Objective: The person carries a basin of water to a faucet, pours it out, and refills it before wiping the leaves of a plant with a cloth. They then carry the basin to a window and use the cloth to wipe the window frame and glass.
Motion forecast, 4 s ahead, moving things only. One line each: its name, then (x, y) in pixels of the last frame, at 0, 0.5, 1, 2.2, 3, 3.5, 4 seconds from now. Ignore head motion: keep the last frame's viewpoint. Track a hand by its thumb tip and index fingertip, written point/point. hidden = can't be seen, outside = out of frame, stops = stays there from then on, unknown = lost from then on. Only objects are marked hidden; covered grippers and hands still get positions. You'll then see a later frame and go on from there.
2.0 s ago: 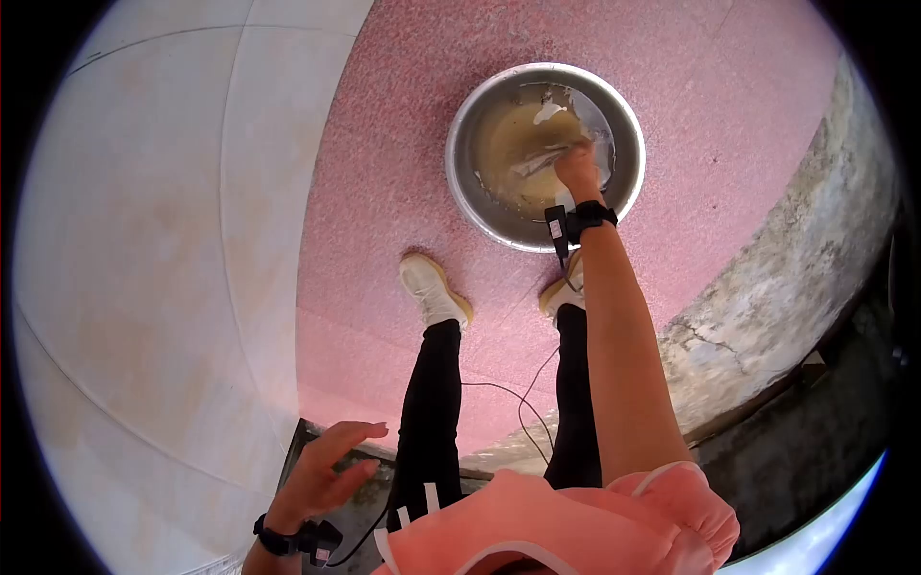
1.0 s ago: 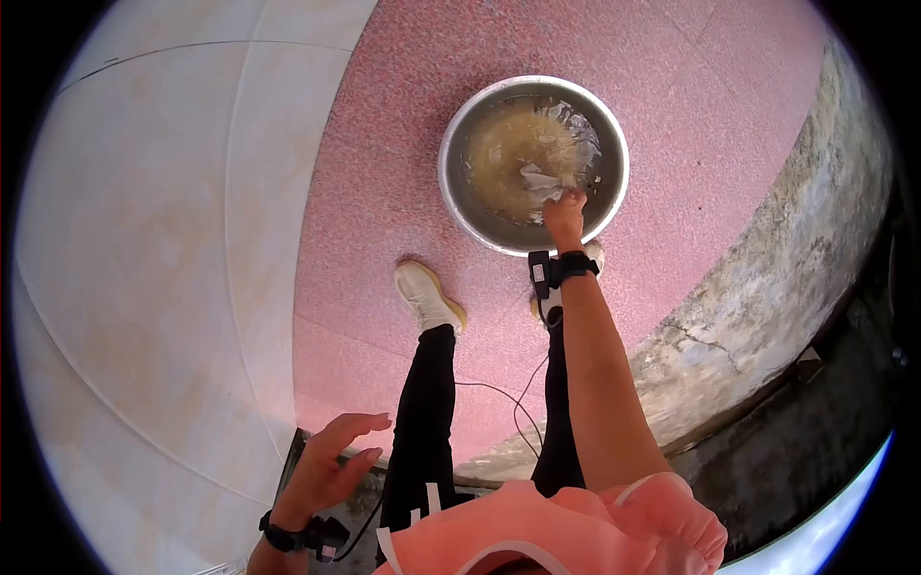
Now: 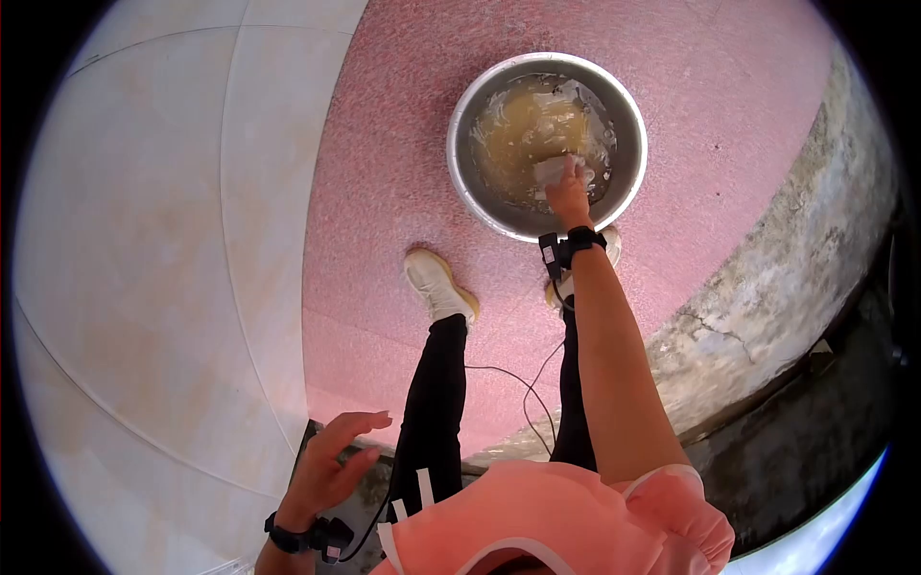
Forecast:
small white cloth: (555, 172) (524, 198) (589, 191) hidden hidden hidden hidden
left hand: (377, 451)/(383, 419) (380, 463)/(389, 431) (410, 474)/(422, 444) (473, 156)/(465, 127) unknown
right hand: (557, 179)/(567, 163) (525, 207)/(534, 191) (592, 179)/(585, 186) (619, 195)/(628, 199) (856, 438)/(859, 432) unknown

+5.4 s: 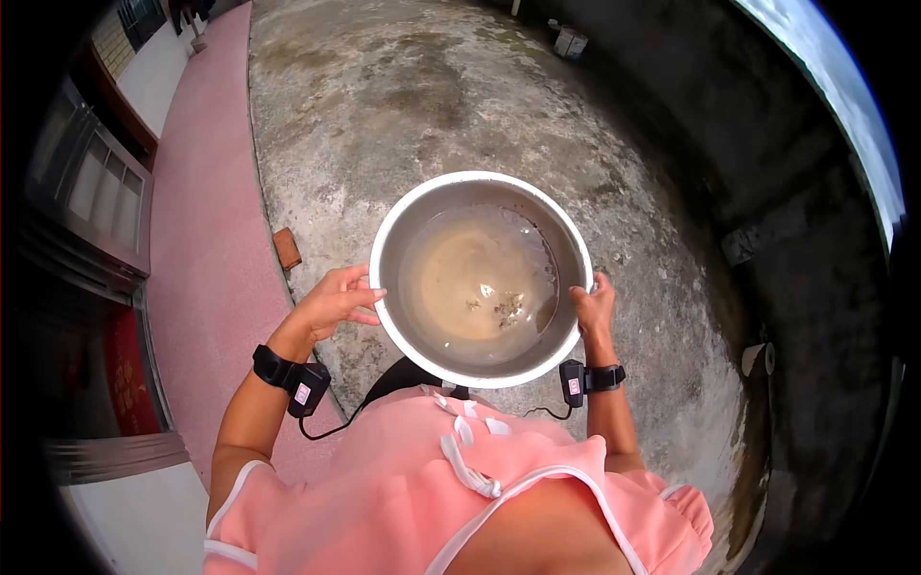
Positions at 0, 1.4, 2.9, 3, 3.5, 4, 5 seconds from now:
round stainless steel basin: (481, 279) (545, 1) outside outside outside (523, 5) outside
left hand: (383, 292)/(387, 273) outside outside outside outside outside outside
right hand: (573, 288)/(578, 275) (574, 14)/(574, 15) outside outside outside/(539, 0) (537, 12)/(539, 15) (541, 2)/(541, 3)

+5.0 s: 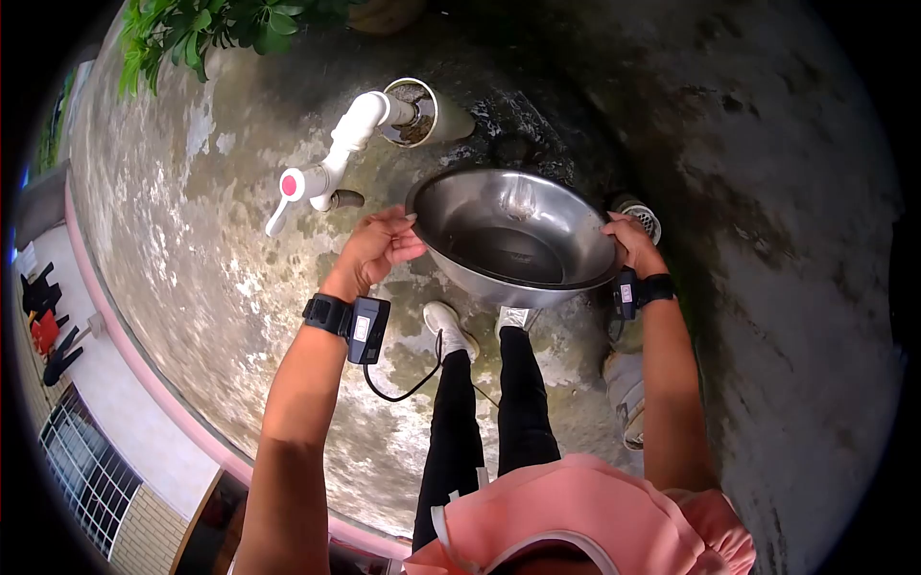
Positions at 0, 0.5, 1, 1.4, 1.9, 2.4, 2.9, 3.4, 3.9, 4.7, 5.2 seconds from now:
round stainless steel basin: (514, 237) (436, 310) (338, 289) (299, 270) (277, 234) (354, 295) (368, 280) (402, 292) (395, 281) (386, 259) (382, 249)
small white cloth: hidden hidden hidden hidden (433, 376) (467, 346) (428, 390) (512, 365) (459, 393) (451, 340) (440, 316)
left hand: (409, 217)/(416, 214) (349, 346)/(352, 349) (318, 376)/(322, 365) (297, 357)/(300, 347) (293, 326)/(295, 319) (301, 371)/(309, 363) (359, 367)/(357, 356) (310, 326)/(313, 309) (357, 354)/(357, 341) (338, 372)/(334, 354) (347, 400)/(350, 385)
right hand: (604, 224)/(604, 223) (526, 276)/(528, 252) (296, 259)/(249, 252) (346, 298)/(301, 285) (426, 378)/(416, 370) (436, 306)/(444, 310) (409, 354)/(418, 357) (489, 332)/(497, 335) (445, 360)/(453, 367) (434, 314)/(445, 306) (427, 296)/(427, 294)

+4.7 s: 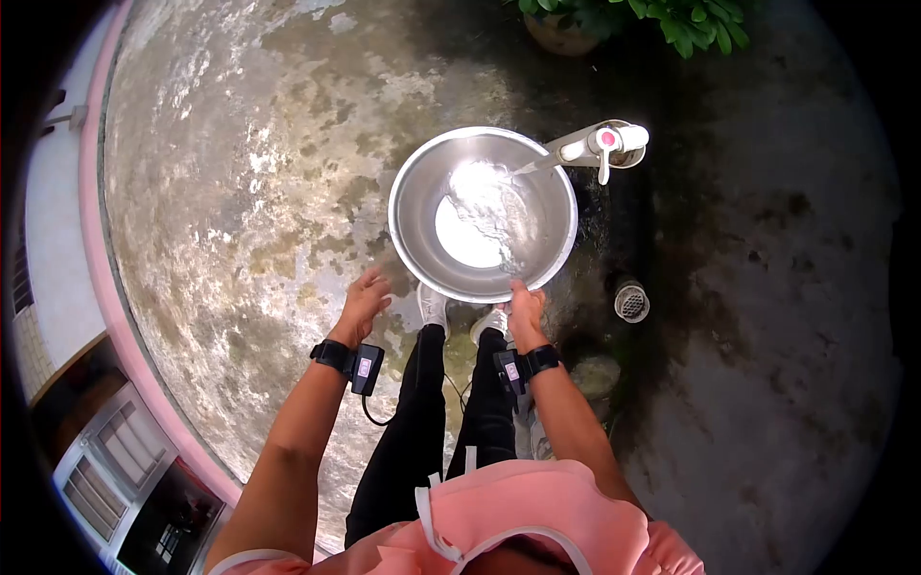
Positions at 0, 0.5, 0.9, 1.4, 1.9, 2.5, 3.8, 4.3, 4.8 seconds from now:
round stainless steel basin: (482, 216) (470, 206) (491, 214) (473, 197) (481, 188) stops
small white cloth: (508, 308) (495, 286) (492, 273) (488, 260) (491, 255) (527, 215) (468, 222) (290, 32) outside
left hand: (387, 285)/(381, 268) (378, 318)/(383, 304) (380, 313)/(384, 303) (365, 326)/(369, 320) (364, 337)/(367, 331) (385, 332)/(389, 323) (212, 298)/(225, 283) (97, 112)/(118, 94) outside
right hand: (509, 280)/(515, 279) (496, 264)/(492, 263) (510, 275)/(495, 272) (487, 239)/(489, 240) (494, 235)/(496, 239) (534, 213)/(538, 202) (470, 220)/(468, 210) (282, 29)/(307, 29) outside

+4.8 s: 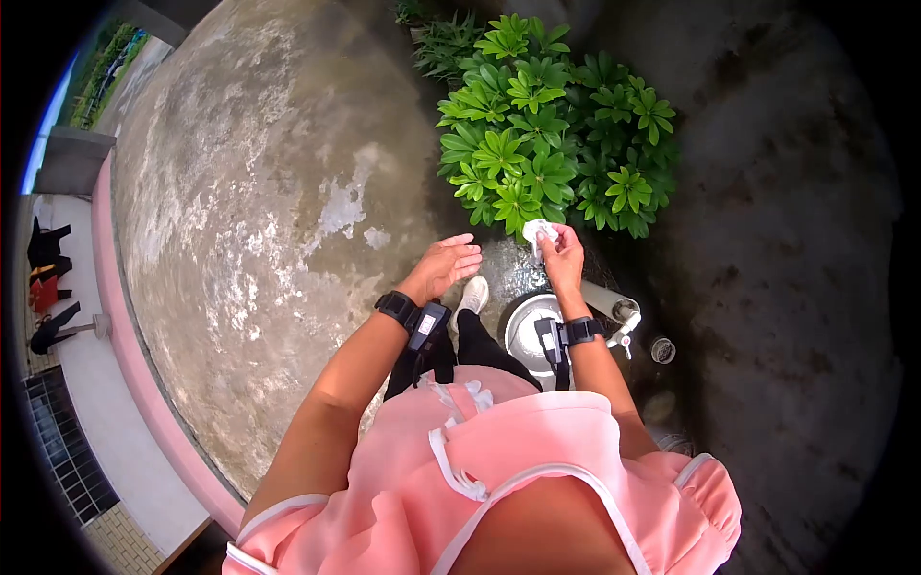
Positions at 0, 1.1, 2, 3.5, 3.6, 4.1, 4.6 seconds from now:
small white cloth: (538, 234) (511, 206) (501, 204) (499, 206) (510, 203) (507, 223) (502, 219)
left hand: (470, 248)/(472, 238) (495, 220)/(503, 205) (499, 213)/(499, 205) (492, 211)/(493, 202) (492, 209)/(493, 200) (499, 216)/(493, 208) (500, 211)/(497, 210)
right hand: (539, 234)/(547, 227) (511, 210)/(515, 203) (505, 212)/(503, 201) (510, 215)/(504, 203) (517, 213)/(512, 202) (513, 232)/(509, 221) (509, 231)/(504, 217)

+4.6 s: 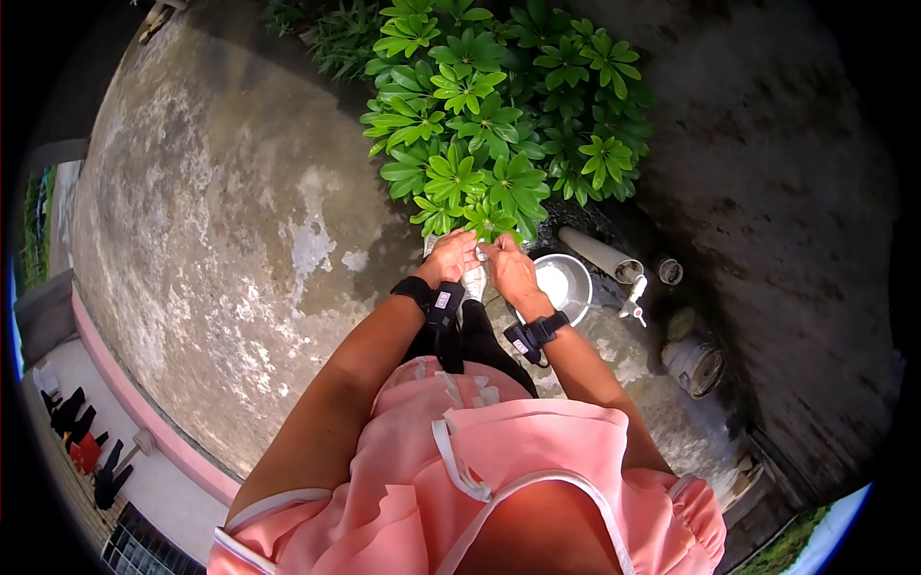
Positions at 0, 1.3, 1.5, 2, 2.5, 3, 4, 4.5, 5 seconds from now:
small white cloth: (482, 253) (484, 188) (476, 215) (445, 173) (447, 176) (429, 191) (455, 188) (451, 174) (477, 183)
left hand: (476, 236)/(471, 231) (470, 206)/(471, 197) (467, 210)/(469, 205) (448, 202)/(449, 193) (438, 196)/(442, 186) (423, 171)/(438, 173) (447, 171)/(458, 184) (443, 165)/(456, 171) (445, 175)/(453, 179)
right hand: (494, 263)/(483, 250) (490, 196)/(493, 184) (484, 223)/(483, 212) (454, 187)/(450, 173) (455, 189)/(454, 175) (438, 202)/(434, 190) (455, 202)/(458, 188) (450, 186)/(451, 177) (482, 196)/(481, 185)

